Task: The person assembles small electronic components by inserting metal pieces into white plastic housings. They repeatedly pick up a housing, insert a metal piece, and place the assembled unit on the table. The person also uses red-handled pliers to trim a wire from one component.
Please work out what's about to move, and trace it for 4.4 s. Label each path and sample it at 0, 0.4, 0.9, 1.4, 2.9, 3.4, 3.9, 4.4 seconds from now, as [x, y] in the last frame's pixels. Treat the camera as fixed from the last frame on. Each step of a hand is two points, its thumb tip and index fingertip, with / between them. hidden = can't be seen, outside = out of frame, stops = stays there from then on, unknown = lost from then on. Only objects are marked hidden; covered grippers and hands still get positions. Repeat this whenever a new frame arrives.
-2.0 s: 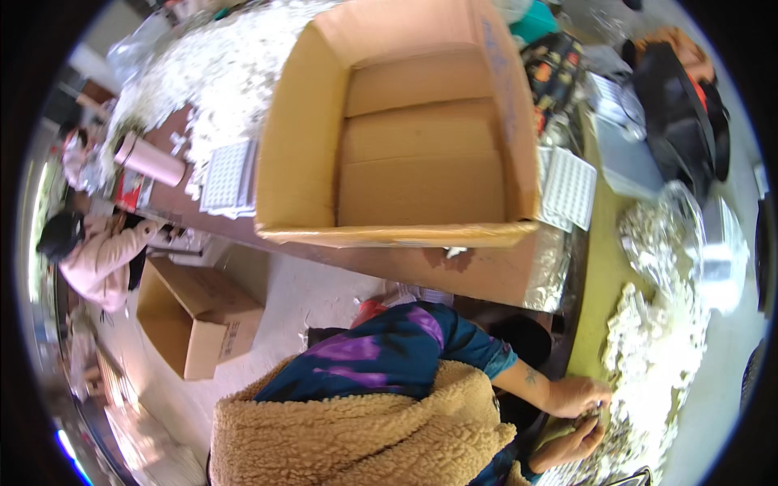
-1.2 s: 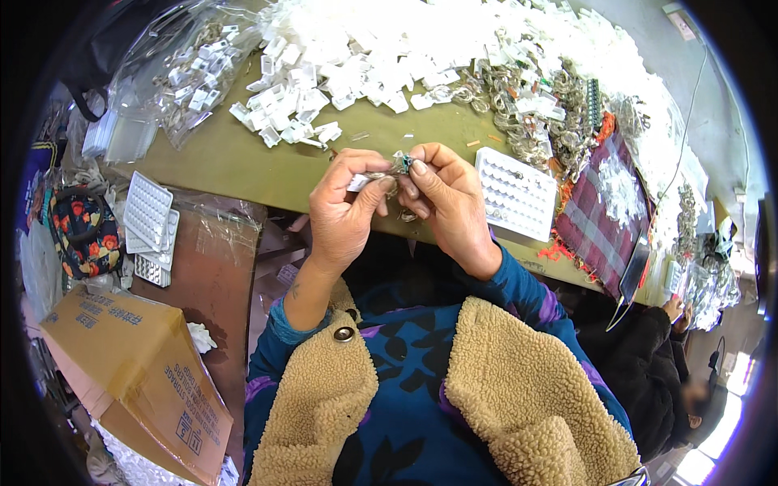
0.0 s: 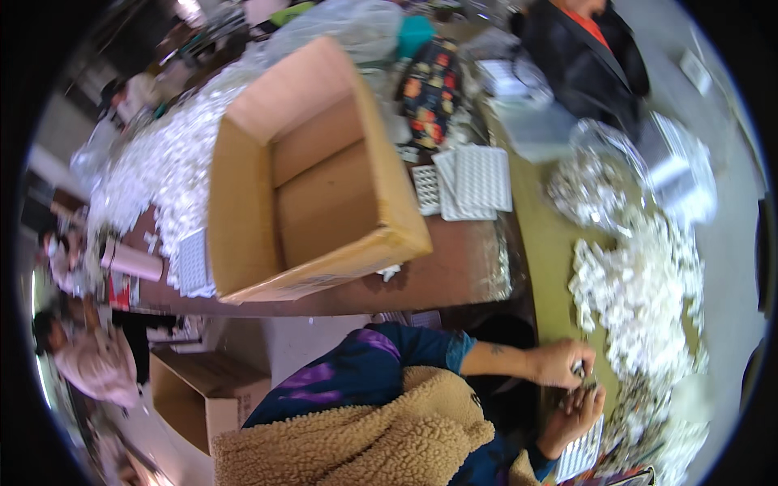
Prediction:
coiled wire light string with closed white case: [577, 366] [579, 365] hidden hidden hidden [603, 359] [604, 359] [584, 364]
left hand: [578, 382]/[582, 372] [587, 377]/[588, 365] [584, 381]/[591, 371] [578, 375]/[585, 370] [583, 369]/[599, 365] [586, 366]/[594, 358] [583, 370]/[591, 363] [578, 373]/[582, 369]
right hand: [594, 390]/[593, 386] [600, 384]/[600, 381] [605, 386]/[607, 381] [598, 386]/[599, 384] [575, 382]/[598, 374] [567, 387]/[590, 379] [579, 383]/[588, 377] [576, 383]/[589, 380]

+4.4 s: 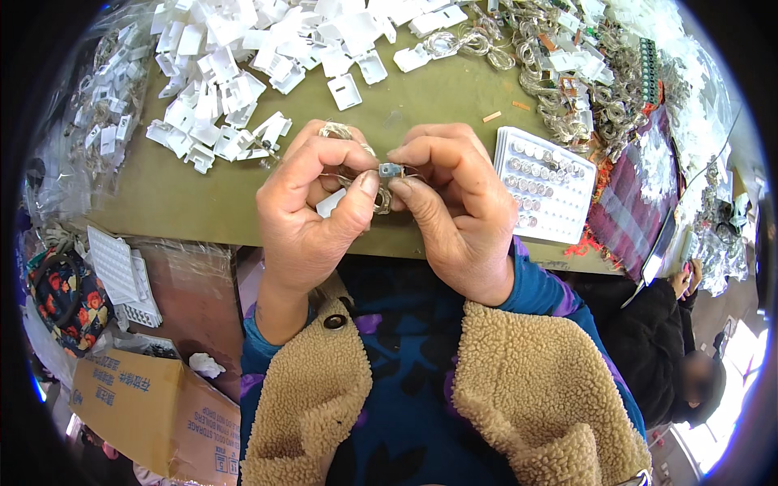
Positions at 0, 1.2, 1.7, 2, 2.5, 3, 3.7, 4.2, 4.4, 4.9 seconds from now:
coiled wire light string with small green circuit board: [384, 177] [449, 134] [332, 183] [461, 136] [467, 172] [422, 159] [412, 162] [394, 174] [371, 183] [372, 195]
coiled wire light string with closed white case: [332, 200] [354, 203] [383, 194] [402, 189] [365, 233] stops
white hinged plastic housing: hidden hidden hidden hidden hidden [353, 91] [376, 139] [282, 142] [328, 161] [326, 138]
left hand: [372, 177]/[367, 167] [391, 182]/[387, 160] [392, 227]/[391, 215] [426, 204]/[443, 177] [373, 99]/[365, 99] [353, 119]/[350, 114] [361, 166]/[349, 131] [313, 166]/[289, 124] [349, 185]/[321, 137] [316, 163]/[334, 128]
right hand: [396, 183]/[399, 158] [460, 156]/[496, 122] [348, 200]/[349, 177] [497, 131]/[492, 111] [456, 177]/[482, 157] [433, 137]/[438, 111] [414, 106]/[414, 96] [393, 131]/[389, 109] [375, 160]/[367, 144] [361, 160]/[361, 151]

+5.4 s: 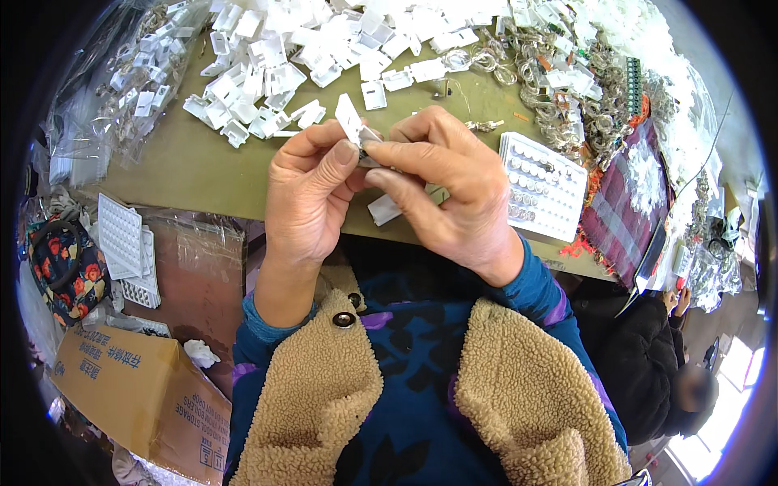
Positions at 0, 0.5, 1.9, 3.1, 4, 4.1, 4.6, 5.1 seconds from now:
coiled wire light string with small green circuit board: [370, 148] [370, 165] [391, 169] [373, 150] [437, 149] [465, 157] [477, 160] [492, 186]
white hinged plastic housing: [356, 128] [323, 152] [347, 160] [336, 139] [399, 119] [423, 123] [446, 133] [477, 165]
left hand: [335, 143]/[349, 118] [340, 162]/[327, 141] [370, 164]/[349, 148] [339, 149]/[351, 122] [398, 142]/[403, 110] [418, 142]/[428, 114] [437, 150]/[452, 129] [457, 177]/[477, 163]
right hand: [380, 174]/[371, 141] [384, 172]/[383, 150] [388, 175]/[401, 165] [388, 162]/[391, 151] [560, 196]/[566, 187] [574, 185]/[581, 174] [563, 181]/[568, 171] [549, 202]/[553, 190]

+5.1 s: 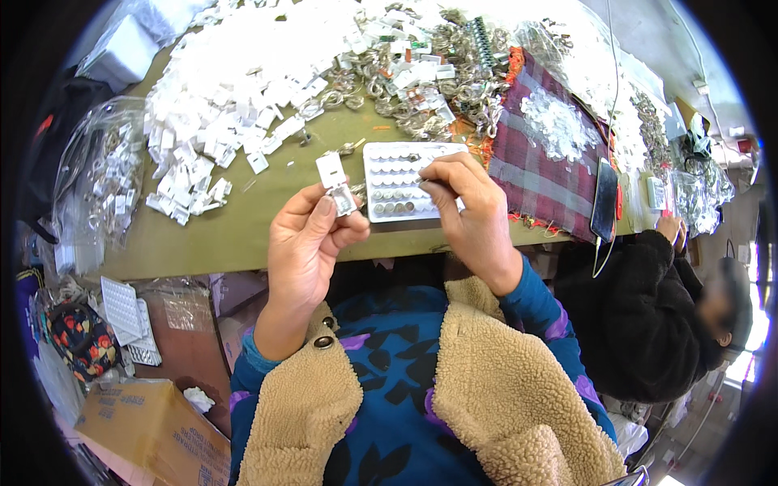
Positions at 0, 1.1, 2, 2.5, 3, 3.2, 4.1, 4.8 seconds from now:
coiled wire light string with small green circuit board: [357, 194] [354, 206] [352, 219] [354, 227] [355, 236] [344, 226] [312, 198] [344, 207]
white hinged plastic housing: [337, 183] [322, 196] [342, 187] [317, 181] [335, 207] [320, 205] [270, 186] [310, 192]
small stack of silver button batteries: hidden [449, 160] [344, 206] [341, 213] [338, 220] hidden hidden hidden
left hand: [320, 198]/[341, 181] [320, 204]/[332, 189] [328, 206]/[345, 190] [315, 200]/[329, 185] [315, 206]/[333, 207] [291, 195]/[318, 197] [247, 178]/[274, 172] [285, 189]/[304, 172]
right hand: [427, 187]/[421, 175] [448, 166]/[446, 145] [353, 205]/[348, 196] [332, 232]/[325, 198] [327, 203]/[334, 193] [328, 233]/[318, 201] [532, 162]/[534, 157] [516, 144]/[516, 143]

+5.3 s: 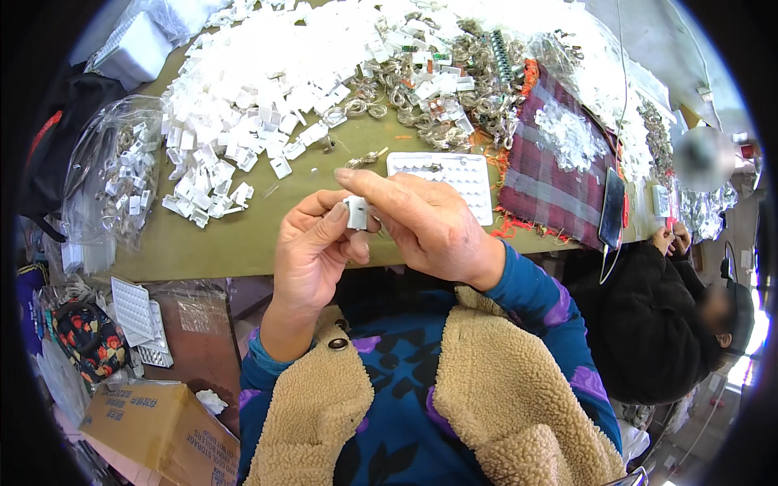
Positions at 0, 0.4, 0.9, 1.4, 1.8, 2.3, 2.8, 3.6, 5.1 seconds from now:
coiled wire light string with small green circuit board: hidden hidden hidden [356, 218] [342, 206] [340, 200] hidden hidden hidden
coiled wire light string with closed white case: hidden hidden hidden hidden [320, 226] [330, 210] hidden hidden hidden
white hinged plastic housing: [356, 213] [358, 216] [362, 214] [332, 206] [290, 211] [301, 206] hidden hidden hidden
coiled wire light string with small green circuit board: [366, 159] [366, 159] [366, 159] [366, 159] [366, 159] [366, 159] [366, 159] [357, 237] [440, 241]
left hand: [330, 202]/[354, 194] [333, 201]/[354, 200] [344, 209]/[361, 194] [314, 201]/[332, 187] [286, 205]/[293, 182] [330, 216]/[319, 208] [114, 150]/[102, 148] [358, 258]/[363, 249] [251, 208]/[228, 207]
right hand: [386, 213]/[344, 169] [386, 222]/[330, 181] [382, 215]/[376, 197] [400, 201]/[390, 181] [444, 235]/[441, 226] [483, 214]/[482, 208] [495, 207]/[492, 202] [385, 231]/[368, 217] [440, 251]/[441, 239]

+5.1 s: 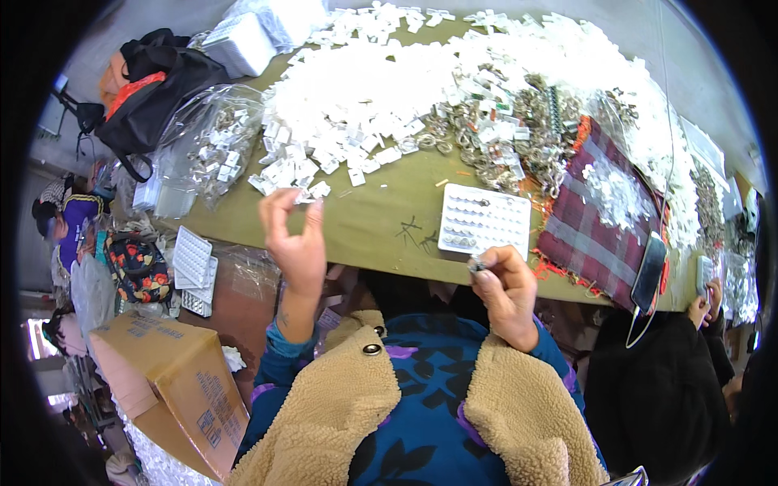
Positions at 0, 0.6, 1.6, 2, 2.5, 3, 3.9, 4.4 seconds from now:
coiled wire light string with small green circuit board: [475, 265] [457, 284] [492, 272] [501, 290] [478, 342] [452, 325] [444, 307] [446, 316]
white hinged plastic housing: hidden hidden hidden [481, 273] [457, 338] [435, 319] [439, 305] [434, 313]
left hand: [325, 203]/[306, 196] [388, 172]/[346, 140] [417, 192]/[420, 187] [460, 285]/[473, 281] [453, 337]/[460, 328] [433, 330]/[440, 312] [430, 309]/[441, 301] [439, 321]/[438, 307]
right hand: [473, 274]/[477, 263] [463, 290]/[465, 286] [500, 277]/[500, 272] [528, 264]/[519, 262] [489, 329]/[484, 325] [460, 332]/[460, 326] [451, 332]/[455, 322] [456, 330]/[461, 325]

